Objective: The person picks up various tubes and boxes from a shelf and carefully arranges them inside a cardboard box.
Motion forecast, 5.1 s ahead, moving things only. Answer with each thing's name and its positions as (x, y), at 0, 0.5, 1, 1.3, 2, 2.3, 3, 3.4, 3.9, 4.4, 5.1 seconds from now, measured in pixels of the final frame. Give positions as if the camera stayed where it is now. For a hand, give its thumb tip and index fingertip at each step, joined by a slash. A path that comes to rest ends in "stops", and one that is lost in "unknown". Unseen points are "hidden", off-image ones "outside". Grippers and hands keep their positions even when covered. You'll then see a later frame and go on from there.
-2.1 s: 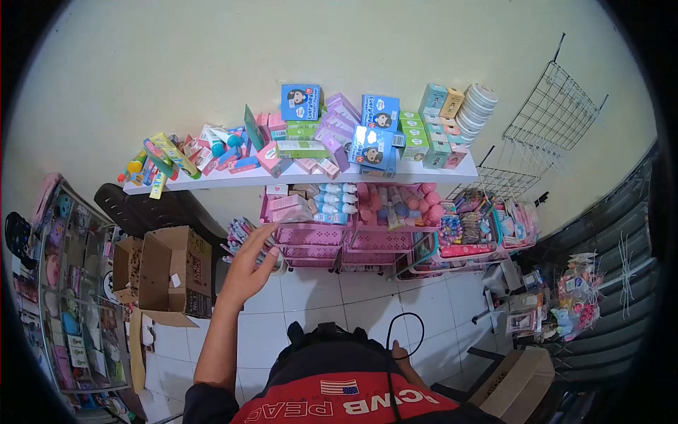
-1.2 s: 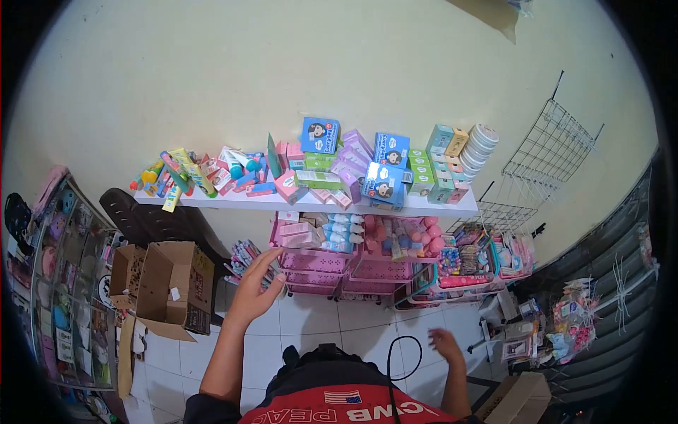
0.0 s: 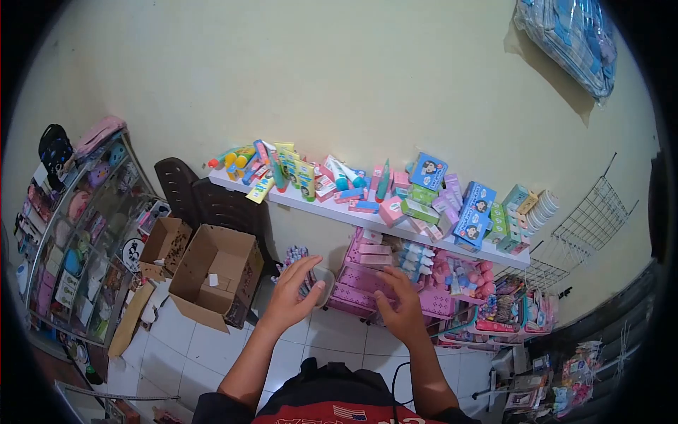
teal tube with orange cap: (225, 157) (225, 157) (225, 157) (225, 157) (225, 157) (225, 157) (201, 154) (186, 195) (191, 194) (199, 231) (219, 269)
teal tube with orange cap: (278, 172) (278, 172) (278, 172) (278, 172) (278, 172) (278, 172) (278, 172) (278, 172) (272, 169) (199, 220) (229, 269)
left hand: (323, 286)/(319, 260) (277, 325)/(268, 302) (215, 289)/(211, 267) (182, 259)/(182, 242) (185, 210)/(186, 196) (201, 173)/(198, 157) (192, 161)/(190, 153) (173, 197)/(176, 195) (173, 195)/(177, 194) (183, 234)/(186, 235) (213, 273)/(214, 275)
right hand: (378, 296)/(381, 276) (345, 315)/(342, 299) (279, 295)/(277, 281) (228, 275)/(227, 262) (214, 219)/(214, 209) (206, 205)/(207, 196) (198, 201)/(199, 194) (255, 170)/(264, 161) (266, 167)/(277, 163) (199, 223)/(204, 213) (233, 264)/(237, 263)

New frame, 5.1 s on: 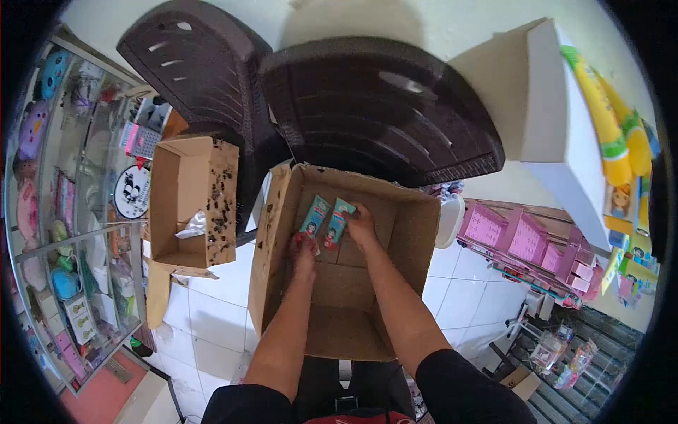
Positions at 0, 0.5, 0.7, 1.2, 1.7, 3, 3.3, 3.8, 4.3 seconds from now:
teal tube with orange cap: (338, 223) (331, 212) (329, 205) stops
pale yellow tube with green cap: hidden hidden hidden hidden hidden hidden (466, 387) (346, 248) (345, 220)
pale yellow tube with green cap: (645, 281) (645, 281) (645, 281) (645, 281) (645, 281) hidden (521, 375) (375, 250) (363, 223)
left hand: (305, 233)/(302, 230) (316, 226)/(300, 222) (320, 241)/(308, 230) (367, 325)/(371, 306) (608, 358)/(617, 335) unknown
right hand: (343, 211)/(347, 204) (344, 210)/(348, 202) (350, 237)/(352, 230) (449, 307)/(449, 292) (599, 358)/(605, 344) unknown

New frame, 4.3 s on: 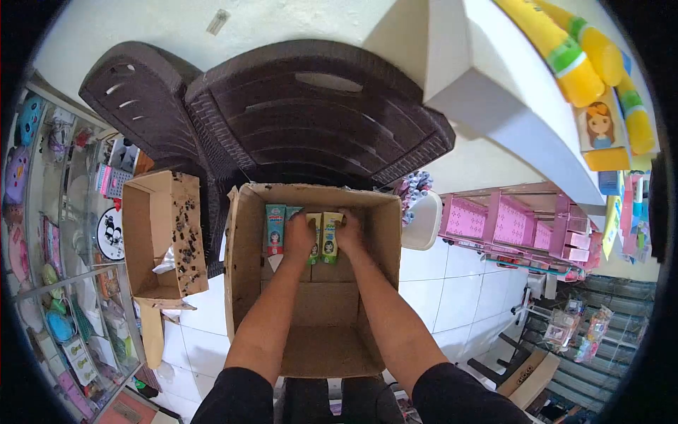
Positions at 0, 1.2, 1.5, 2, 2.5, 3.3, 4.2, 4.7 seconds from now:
pale yellow tube with green cap: (611, 225) (611, 225) (619, 199) hidden hidden (328, 308) (333, 217) (344, 231)
pale yellow tube with green cap: (646, 163) (646, 163) (644, 160) (651, 183) hidden (381, 297) (351, 217) (358, 226)
left hand: (314, 223)/(309, 214) (579, 265)/(561, 233) (607, 229)/(586, 223) (653, 223)/(640, 235) unknown
right hand: (336, 222)/(336, 212) (643, 254)/(640, 236) unknown

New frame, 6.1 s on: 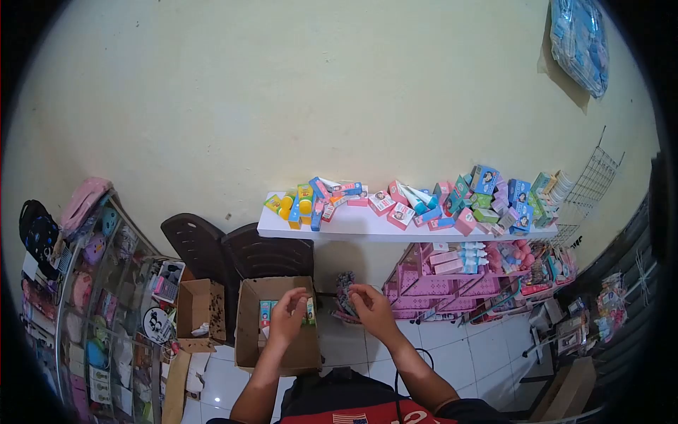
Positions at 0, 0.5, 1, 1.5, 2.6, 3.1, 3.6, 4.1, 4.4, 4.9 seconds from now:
bright yellow tube with yellow cap: (288, 199) (288, 199) (288, 199) (288, 197) (274, 192) (265, 206) (249, 256) (255, 317) (257, 329) (269, 339)
bright yellow tube with yellow cap: (305, 199) (305, 199) (305, 199) (304, 194) (304, 194) (287, 202) (271, 244) (274, 309) (277, 326) (280, 340)
left hand: (304, 299)/(304, 290) (281, 259)/(281, 249) (275, 214)/(271, 202) (286, 212)/(283, 197) (269, 199)/(264, 191) (255, 215)/(256, 207) (243, 252)/(252, 247) (258, 315)/(257, 311) (261, 329)/(258, 326) (270, 343)/(266, 337)
right hand: (354, 295)/(350, 288) (333, 273)/(331, 265) (298, 218)/(302, 209) (298, 209)/(304, 197) (301, 202)/(309, 192) (292, 207)/(297, 204) (274, 250)/(280, 234) (273, 316)/(275, 304) (273, 329)/(279, 322) (277, 343)/(284, 339)

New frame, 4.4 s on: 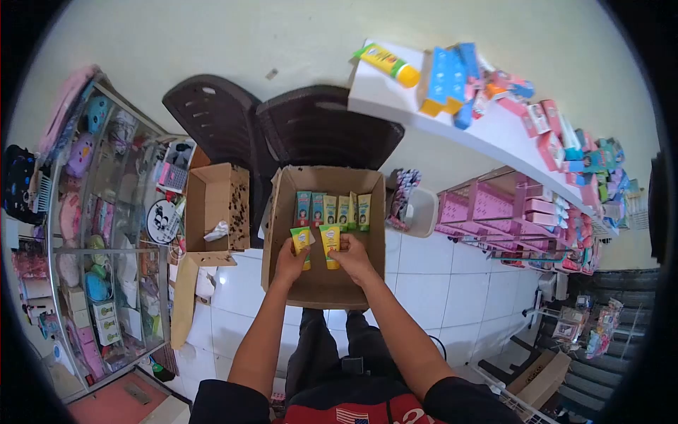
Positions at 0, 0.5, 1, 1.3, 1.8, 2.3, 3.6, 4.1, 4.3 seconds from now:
bright yellow tube with yellow cap: (331, 245) (318, 247) (317, 240) stops
bright yellow tube with yellow cap: (388, 64) (388, 64) (388, 64) (388, 64) (388, 64) (388, 64) (397, 83) (324, 216) (321, 244)
left hand: (308, 247)/(302, 241) (305, 251)/(300, 242) (309, 251)/(299, 242) (312, 251)/(307, 241) (320, 216)/(323, 204) (387, 110)/(385, 90) (403, 109)/(394, 67) (312, 233)/(303, 208) (301, 248)/(295, 233)
right hand: (328, 252)/(334, 238) (315, 253)/(324, 247) (318, 252)/(325, 245) (322, 251)/(328, 243) (360, 230)/(365, 216) (442, 203)/(449, 178) (418, 87)/(420, 83) (328, 210)/(330, 203) (323, 237)/(326, 235)

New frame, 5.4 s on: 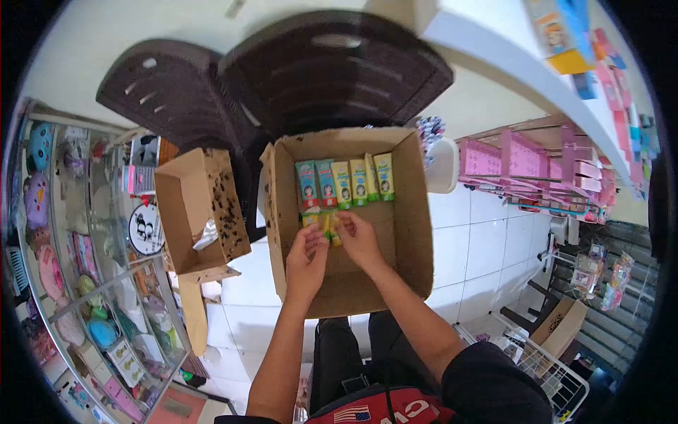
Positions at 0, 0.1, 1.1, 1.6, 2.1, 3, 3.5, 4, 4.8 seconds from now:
blue and orange carton: (558, 34) (558, 34) (558, 34) (557, 13) outside (422, 158) (360, 239) (352, 230) (368, 228)
blue and orange carton: (574, 29) (574, 29) (574, 29) (582, 28) (562, 8) (508, 136) (405, 220) (370, 225) (384, 225)
left hand: (324, 240)/(319, 226) (326, 244)/(321, 228) (609, 166)/(614, 105) (579, 76)/(574, 17) unknown
right hand: (338, 223)/(339, 215) (352, 228)/(351, 219) (637, 212)/(639, 182) unknown

